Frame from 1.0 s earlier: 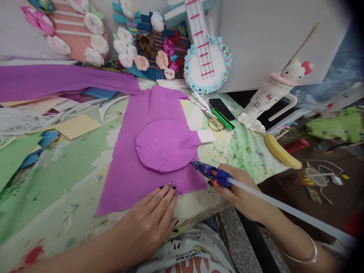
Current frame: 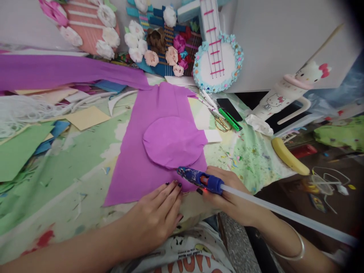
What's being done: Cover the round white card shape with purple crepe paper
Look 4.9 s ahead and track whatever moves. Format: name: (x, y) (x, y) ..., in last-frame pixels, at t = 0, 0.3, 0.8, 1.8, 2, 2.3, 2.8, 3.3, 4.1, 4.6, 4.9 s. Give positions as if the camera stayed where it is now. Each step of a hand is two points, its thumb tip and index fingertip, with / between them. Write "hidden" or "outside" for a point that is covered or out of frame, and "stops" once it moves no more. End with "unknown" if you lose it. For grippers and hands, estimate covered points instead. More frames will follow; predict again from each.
blue hot glue gun: (206, 181) (211, 181) (230, 174) (210, 181) (177, 158) (160, 150) (163, 152) (171, 163) (208, 178) (249, 154) (245, 154)
left hand: (181, 215)/(186, 198) (181, 215)/(185, 197) (181, 213)/(185, 197) (180, 219)/(186, 201) (180, 222)/(186, 201) (177, 222)/(185, 200) (178, 222)/(185, 199) (179, 222)/(184, 199) (177, 222)/(185, 202) (161, 205)/(173, 197) (156, 204)/(170, 196)
right hand: (204, 189)/(209, 192) (206, 188)/(214, 193) (224, 180)/(228, 186) (205, 189)/(210, 189) (177, 169)/(185, 170) (160, 159)/(167, 161) (161, 161)/(164, 162) (171, 172)/(179, 174) (208, 183)/(212, 188) (247, 166)/(252, 162) (251, 160)/(254, 152)

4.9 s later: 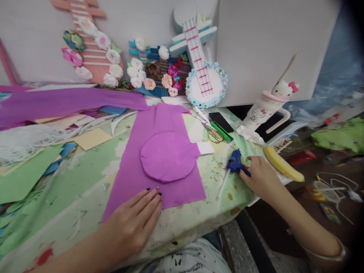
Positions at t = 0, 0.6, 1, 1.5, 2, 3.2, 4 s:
purple crepe paper sheet: (157, 155) (157, 152) (159, 148) (159, 148) (160, 149) (158, 143) (159, 145)
left hand: (149, 215)/(163, 208) (150, 199)/(159, 191) (157, 177)/(156, 172) (155, 165)/(150, 168) (155, 166)/(151, 167) (184, 164)/(181, 161) (171, 160)/(163, 155)
right hand: (243, 169)/(244, 161) (200, 186)/(194, 185) (194, 160)/(193, 160) (192, 161)/(194, 161) (192, 160)/(191, 159) stops

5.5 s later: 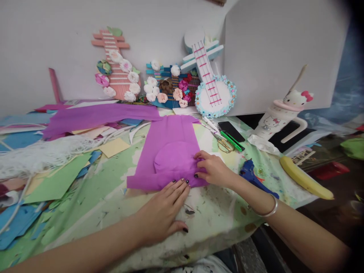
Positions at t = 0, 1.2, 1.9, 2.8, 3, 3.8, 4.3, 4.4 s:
purple crepe paper sheet: (171, 153) (167, 154) (166, 153) (175, 151) (176, 149) stops
left hand: (191, 228)/(192, 191) (145, 187)/(141, 177) (141, 177)/(132, 186) (163, 159)/(166, 151) (169, 155)/(175, 150) (164, 142)/(163, 141) (167, 171)/(154, 178) (170, 173)/(157, 181)
right hand: (197, 174)/(199, 174) (175, 211)/(161, 198) (170, 204)/(158, 187) (176, 202)/(163, 185) (179, 202)/(162, 194) (170, 190)/(164, 179) (170, 185)/(168, 177) (172, 181)/(169, 175)

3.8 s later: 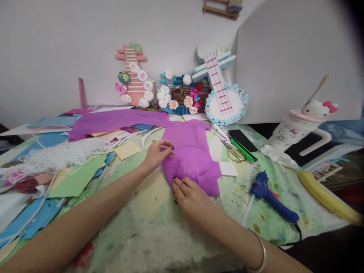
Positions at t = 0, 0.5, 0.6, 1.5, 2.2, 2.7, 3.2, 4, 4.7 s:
blue hot glue gun: (265, 189) (265, 189) (265, 189) (265, 189) (265, 189) (265, 189) (261, 187) (283, 181) (201, 148)
left hand: (174, 148)/(173, 147) (176, 178)/(163, 183) (179, 179)/(166, 187) (178, 174)/(175, 172) (176, 168)/(173, 168) (177, 168)/(175, 165) (176, 167)/(174, 164) (175, 164)/(172, 161) (171, 161)/(169, 160)
right hand: (178, 197)/(172, 185) (178, 192)/(176, 183) (181, 188)/(178, 182) (190, 182)/(178, 179) (178, 186)/(177, 182) (178, 185)/(174, 179) (246, 196)/(251, 187) (285, 197)/(287, 186) (196, 153)/(197, 154)

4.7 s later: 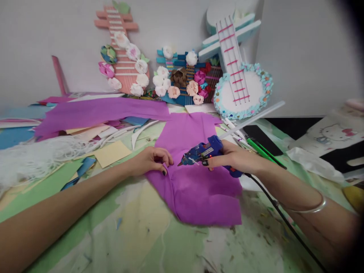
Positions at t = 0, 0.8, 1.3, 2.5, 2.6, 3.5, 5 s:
blue hot glue gun: (210, 152) (196, 157) (197, 153) (200, 150) (200, 149) (203, 146) (216, 135)
purple crepe paper sheet: (192, 167) (191, 178) (191, 175) (193, 172) (193, 172) (195, 165) (195, 165)
left hand: (170, 172)/(167, 170) (172, 171)/(167, 168) (171, 170)/(165, 168) (174, 168)/(162, 165) (174, 168)/(162, 165) (172, 180)/(177, 176) (162, 185)/(159, 191)
right hand: (207, 164)/(208, 166) (196, 170)/(193, 169) (197, 166)/(196, 164) (199, 161)/(197, 160) (198, 161)/(198, 161) (198, 157)/(202, 160) (209, 144)/(210, 142)

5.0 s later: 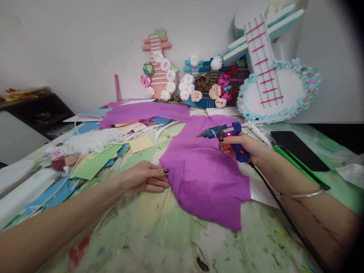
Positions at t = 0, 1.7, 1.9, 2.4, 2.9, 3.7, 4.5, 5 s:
blue hot glue gun: (229, 135) (205, 149) (204, 151) (199, 155) (174, 154) (170, 155) (189, 150) (201, 153)
purple crepe paper sheet: (204, 161) (186, 171) (187, 171) (187, 173) (181, 178) (178, 177) (180, 175) (184, 173)
round white card covered in purple paper: (209, 178) (180, 190) (179, 191) (178, 191) stops
left hand: (170, 171)/(169, 178) (163, 157)/(162, 159) (162, 156)/(160, 160) (164, 158)/(165, 156) (162, 158)/(164, 155) (163, 158)/(160, 153) (167, 152)/(162, 153) (159, 152)/(160, 156)
right hand: (219, 142)/(221, 142) (193, 156)/(196, 160) (192, 159)/(196, 165) (187, 164)/(187, 159) (166, 164)/(164, 158) (165, 166)/(161, 161) (181, 160)/(178, 151) (188, 161)/(187, 151)

